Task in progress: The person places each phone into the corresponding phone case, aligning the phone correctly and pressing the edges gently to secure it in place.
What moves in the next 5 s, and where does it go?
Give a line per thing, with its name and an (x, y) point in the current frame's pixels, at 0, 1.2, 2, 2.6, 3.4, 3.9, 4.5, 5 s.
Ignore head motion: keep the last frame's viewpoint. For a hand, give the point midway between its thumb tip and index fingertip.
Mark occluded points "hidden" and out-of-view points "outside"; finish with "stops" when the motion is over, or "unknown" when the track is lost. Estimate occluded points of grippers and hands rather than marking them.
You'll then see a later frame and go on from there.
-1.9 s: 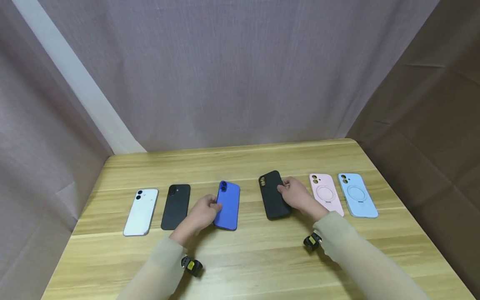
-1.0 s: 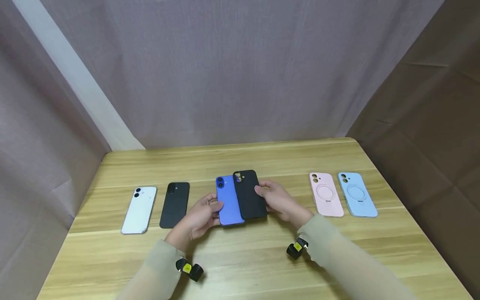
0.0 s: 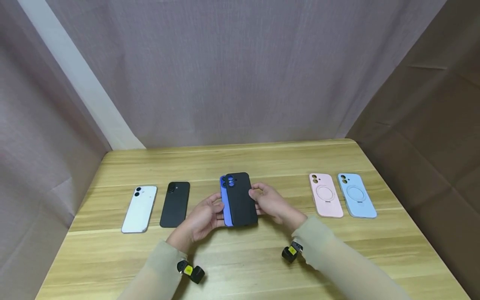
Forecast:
black phone case: (241, 199) (239, 207) (240, 208) (240, 209) stops
left hand: (235, 197) (243, 205) (244, 206) (244, 207) (237, 197) (231, 193) stops

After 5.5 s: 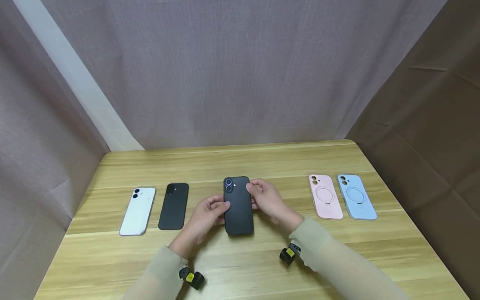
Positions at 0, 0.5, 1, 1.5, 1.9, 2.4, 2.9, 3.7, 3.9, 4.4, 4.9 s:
black phone case: (239, 205) (240, 201) (240, 201) (240, 201) (241, 198) (242, 198) (241, 198) (238, 200) (237, 201) (235, 204) (230, 200)
left hand: (237, 201) (242, 208) (241, 208) (241, 208) (245, 215) (245, 216) (244, 217) (248, 217) (248, 217) (235, 205) (230, 202)

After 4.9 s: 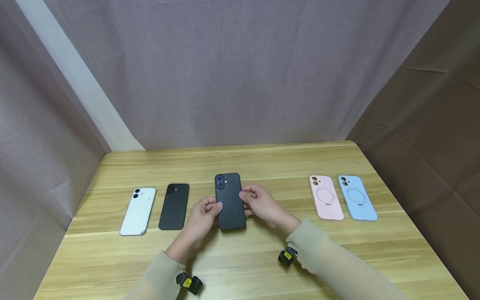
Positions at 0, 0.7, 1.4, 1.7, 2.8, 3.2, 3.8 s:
left hand: (231, 203) (221, 200) stops
right hand: (248, 192) (241, 194) (239, 197) (239, 198) (238, 199) (238, 202) (244, 194)

